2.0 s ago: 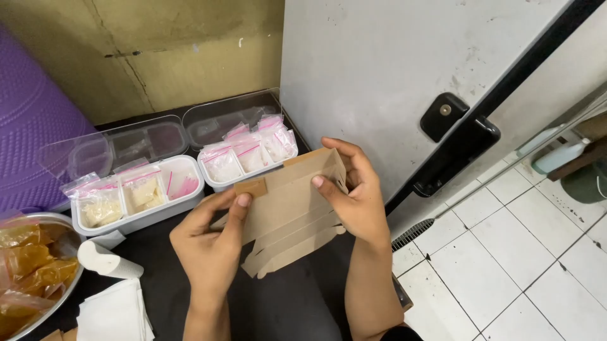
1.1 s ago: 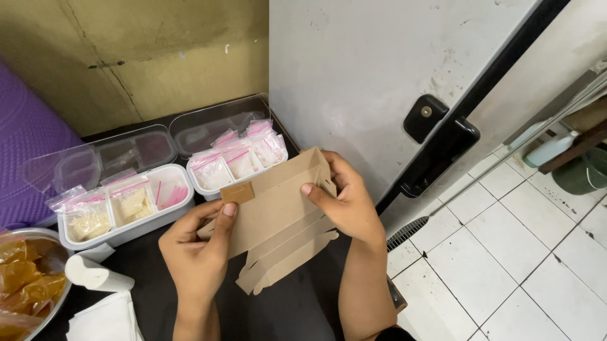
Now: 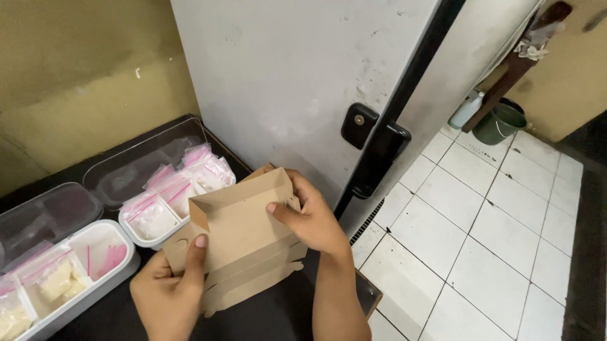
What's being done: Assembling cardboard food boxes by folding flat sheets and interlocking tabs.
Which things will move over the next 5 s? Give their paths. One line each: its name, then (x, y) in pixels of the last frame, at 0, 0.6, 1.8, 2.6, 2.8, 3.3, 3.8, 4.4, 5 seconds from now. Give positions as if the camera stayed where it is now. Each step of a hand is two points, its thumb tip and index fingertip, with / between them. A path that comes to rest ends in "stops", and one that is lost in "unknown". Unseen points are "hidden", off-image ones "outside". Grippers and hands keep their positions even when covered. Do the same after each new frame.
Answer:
brown cardboard food box sheet: (245, 242) (239, 240) (240, 249) (251, 239) (252, 236) (257, 234) (249, 245) (251, 243) (198, 238)
left hand: (200, 240)/(201, 251) (193, 233)/(195, 265) (190, 237)/(182, 279) (210, 248)/(220, 268) (214, 250)/(228, 252) (222, 251)/(233, 232) (201, 248)/(200, 280) (214, 255)/(219, 221) (185, 251)/(175, 239)
right hand: (270, 202)/(270, 175) (263, 195)/(264, 166) (258, 205)/(256, 174) (265, 194)/(274, 157) (268, 192)/(278, 155) (274, 187)/(285, 151) (264, 202)/(266, 164) (264, 198)/(270, 160) (313, 182)/(289, 171)

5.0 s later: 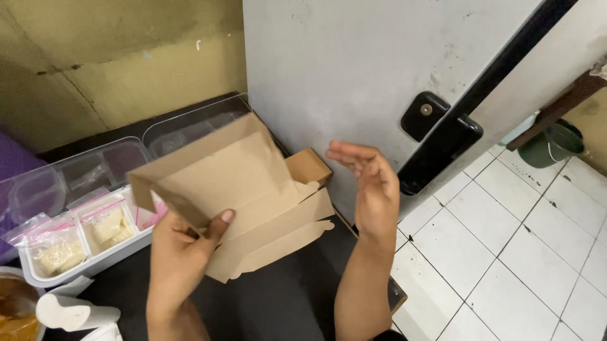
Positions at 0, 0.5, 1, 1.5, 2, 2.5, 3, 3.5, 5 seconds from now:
brown cardboard food box sheet: (242, 204) (241, 218) (246, 218) (243, 210) (242, 208) (262, 190) (263, 186) (263, 193) (265, 195)
left hand: (230, 214)/(220, 201) (223, 229)/(214, 215) (231, 229)/(217, 221) (232, 220)/(217, 210) (232, 219)/(204, 206) (225, 255)/(213, 193) (213, 234)/(231, 206) (229, 212)/(231, 212) (221, 215)/(219, 213)
right hand: (370, 163)/(342, 150) (307, 219)/(290, 209) (280, 226)/(297, 227) (276, 207)/(278, 207) (285, 196)/(298, 206) (298, 188)/(304, 196) (299, 183)/(310, 195) (297, 185)/(300, 186) (298, 189)/(303, 189)

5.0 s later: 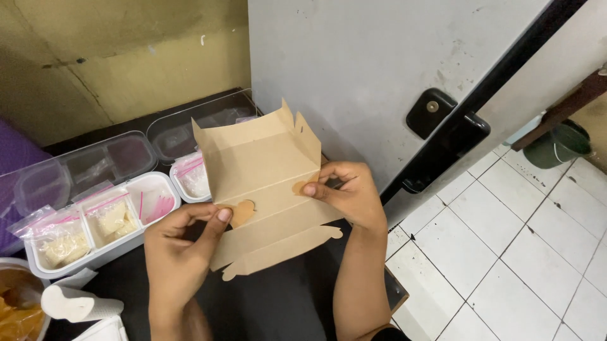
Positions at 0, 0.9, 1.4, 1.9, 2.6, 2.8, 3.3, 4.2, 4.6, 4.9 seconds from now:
brown cardboard food box sheet: (269, 192) (271, 188) (270, 189) (269, 189) (261, 199) (257, 197) (215, 179) (221, 185) (218, 182) (208, 181)
left hand: (226, 212)/(223, 210) (206, 201)/(208, 188) (227, 215)/(230, 211) (231, 214)/(238, 215) (234, 208)/(214, 242) (232, 207)/(220, 237) (198, 197)/(189, 225) (207, 204)/(193, 231) (205, 203)/(187, 237) (197, 204)/(171, 248)
right hand: (303, 187)/(308, 187) (307, 184)/(311, 187) (305, 184)/(310, 185) (307, 192)/(306, 189) (303, 187)/(309, 192) (300, 192)/(306, 194) (343, 148)/(327, 156) (288, 194)/(298, 202) (282, 198)/(292, 197) (279, 201)/(291, 202)

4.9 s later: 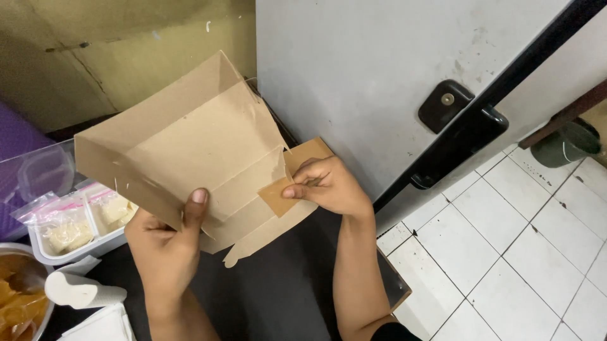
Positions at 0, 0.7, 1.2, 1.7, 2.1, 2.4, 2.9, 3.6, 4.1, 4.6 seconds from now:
brown cardboard food box sheet: (211, 170) (192, 168) (194, 168) (190, 169) (210, 177) (221, 179) (226, 180) (221, 178) (202, 173) (184, 167)
left hand: (200, 194)/(173, 238) (186, 192)/(165, 236) (187, 192)/(159, 241) (184, 192)/(162, 240) (197, 195)/(178, 230) (205, 198)/(177, 232) (209, 197)/(184, 230) (205, 195)/(187, 229) (193, 192)/(171, 238) (181, 190)/(164, 235)
right hand: (283, 193)/(295, 195) (282, 200)/(286, 197) (282, 201)/(286, 198) (285, 199)/(285, 192) (285, 204)/(291, 199) (285, 205)/(295, 203) (287, 203)/(298, 204) (286, 206)/(292, 208) (283, 200)/(288, 199) (282, 197)/(280, 186)

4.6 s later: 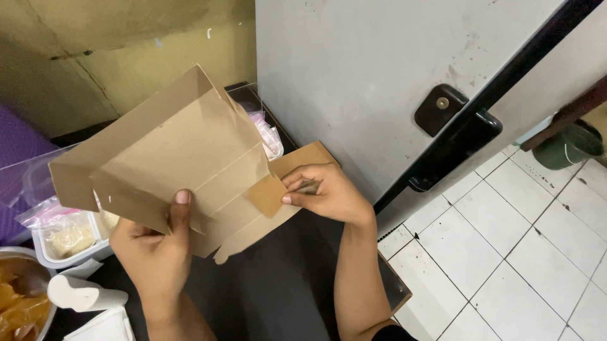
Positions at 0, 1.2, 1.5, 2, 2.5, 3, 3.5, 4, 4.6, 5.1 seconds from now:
brown cardboard food box sheet: (185, 170) (160, 168) (151, 169) (139, 169) (162, 169) (245, 189) (278, 193) (307, 180) (311, 165) (303, 164)
left hand: (181, 194)/(165, 238) (162, 192)/(137, 178) (155, 195)/(133, 182) (140, 196)/(115, 184) (161, 195)/(148, 188) (223, 203)/(199, 233) (257, 207)/(259, 209) (224, 209)/(254, 197) (268, 197)/(270, 224) (275, 213)/(287, 213)
right hand: (281, 200)/(279, 190) (294, 186)/(293, 187) (294, 188)/(293, 189) (294, 187)/(285, 182) (308, 170)/(292, 152) (319, 216)/(298, 144) (297, 185)/(296, 166) (331, 154)/(338, 131) (332, 139)/(338, 116) (313, 171)/(310, 139)

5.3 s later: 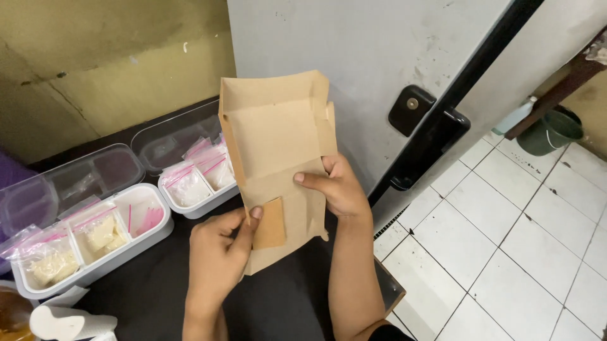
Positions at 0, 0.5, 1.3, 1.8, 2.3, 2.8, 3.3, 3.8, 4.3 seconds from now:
brown cardboard food box sheet: (280, 170) (288, 163) (300, 149) (292, 157) (289, 159) (287, 163) (304, 147) (307, 142) (309, 142)
left hand: (257, 210)/(234, 244) (277, 219)/(269, 246) (264, 223)/(270, 237) (269, 222)/(273, 229) (265, 212)/(271, 210) (264, 214)/(275, 213) (264, 236)/(279, 225) (257, 234)/(267, 238) (260, 248)/(271, 239)
right hand: (295, 177)/(291, 171) (305, 167)/(312, 132) (312, 156)/(321, 129) (306, 162)/(315, 130) (304, 167)/(313, 133) (303, 166)/(313, 132) (314, 151)/(321, 126) stops

